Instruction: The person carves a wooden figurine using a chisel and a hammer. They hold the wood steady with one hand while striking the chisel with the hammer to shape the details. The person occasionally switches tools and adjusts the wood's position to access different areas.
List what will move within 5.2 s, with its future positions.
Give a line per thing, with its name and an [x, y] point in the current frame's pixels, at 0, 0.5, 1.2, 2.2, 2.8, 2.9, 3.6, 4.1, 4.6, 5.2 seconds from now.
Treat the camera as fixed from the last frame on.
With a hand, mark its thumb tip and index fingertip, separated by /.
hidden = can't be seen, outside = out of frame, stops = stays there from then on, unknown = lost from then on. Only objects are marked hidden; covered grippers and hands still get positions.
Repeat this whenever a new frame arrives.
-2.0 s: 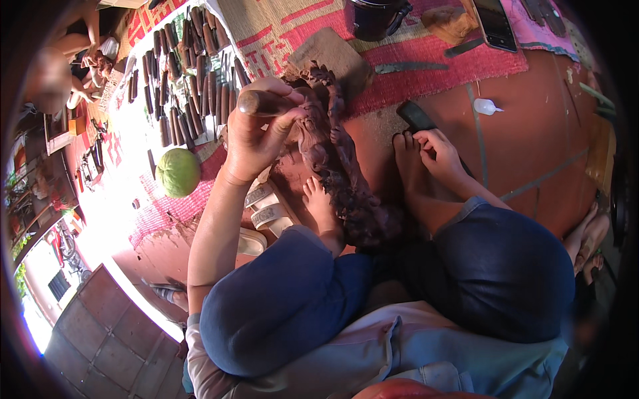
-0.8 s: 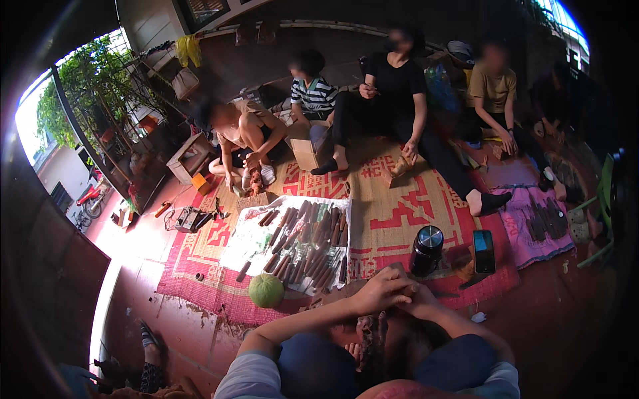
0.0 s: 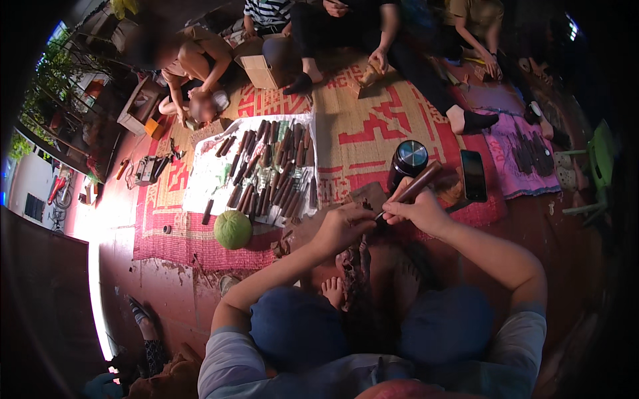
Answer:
chisel with thick reddish-brown handle: [411, 190] [399, 205] [387, 205] [383, 198] [376, 198] [373, 196] [385, 203] [383, 202] [362, 201] [383, 200]
left hand: [372, 226]/[372, 216] [348, 246]/[349, 243] [358, 267]/[345, 249] stops
right hand: [386, 205]/[394, 199] [374, 223]/[378, 220] [364, 220]/[368, 217] [361, 219]/[365, 217] [356, 221]/[362, 219] [356, 220]/[361, 217] [361, 223]/[366, 219] [359, 223]/[365, 220] [352, 222]/[355, 219] [360, 222]/[366, 218]

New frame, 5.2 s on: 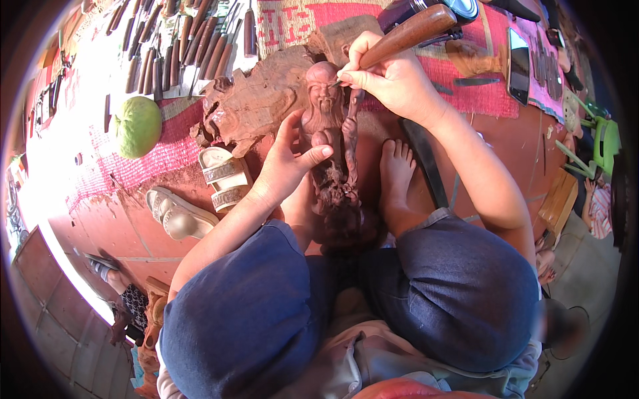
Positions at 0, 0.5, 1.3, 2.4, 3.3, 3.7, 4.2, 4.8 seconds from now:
chisel with thick reddish-brown handle: [392, 44] [390, 42] [361, 33] [387, 40] [411, 71] [411, 115] [401, 58] [426, 90]
left hand: [326, 150]/[299, 112] [327, 149]/[299, 112] [328, 148]/[299, 111] [326, 150]/[298, 112] [322, 150]/[298, 112] [341, 173]/[340, 164] [310, 147]/[293, 133] [319, 152]/[324, 128]
right hand: [342, 76]/[355, 71] [338, 75]/[350, 71] [331, 72]/[344, 69] [342, 76]/[353, 72] [367, 106]/[377, 101] [368, 150]/[377, 142] [351, 78]/[363, 76] [385, 114]/[393, 108]

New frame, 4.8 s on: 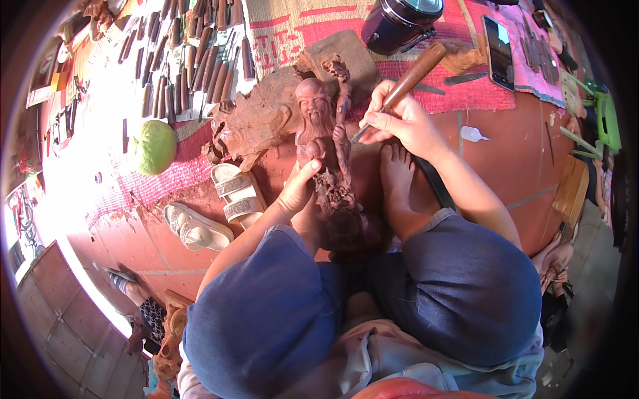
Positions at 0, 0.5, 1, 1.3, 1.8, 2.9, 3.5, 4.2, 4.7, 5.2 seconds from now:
carved wooden figurine: [329, 162] [316, 163] [315, 157] stops
chisel with thick reddish-brown handle: [401, 90] [394, 117] [268, 73] [226, 65] [186, 62] [192, 63] stops
dark wooden bar mallet: [435, 180] [420, 154] [405, 132] [418, 149] [420, 147] [447, 119] [460, 130] [454, 122] [446, 110] [458, 147]
left hand: [315, 162]/[322, 141] [304, 160]/[308, 142] [403, 237]/[419, 204] [372, 167]/[385, 139] [196, 84]/[205, 65] [217, 98]/[211, 95] [217, 102]/[209, 100] [193, 102]/[186, 104] [207, 32]/[207, 7] [405, 212]/[431, 199]
right hand: [366, 118]/[374, 112] [353, 142]/[359, 135] [390, 174]/[380, 158] [424, 178]/[434, 152] [424, 184]/[438, 154] [433, 143]/[432, 129] [433, 136]/[437, 121] [434, 134]/[438, 116] [430, 126]/[433, 105] [428, 143]/[425, 125]

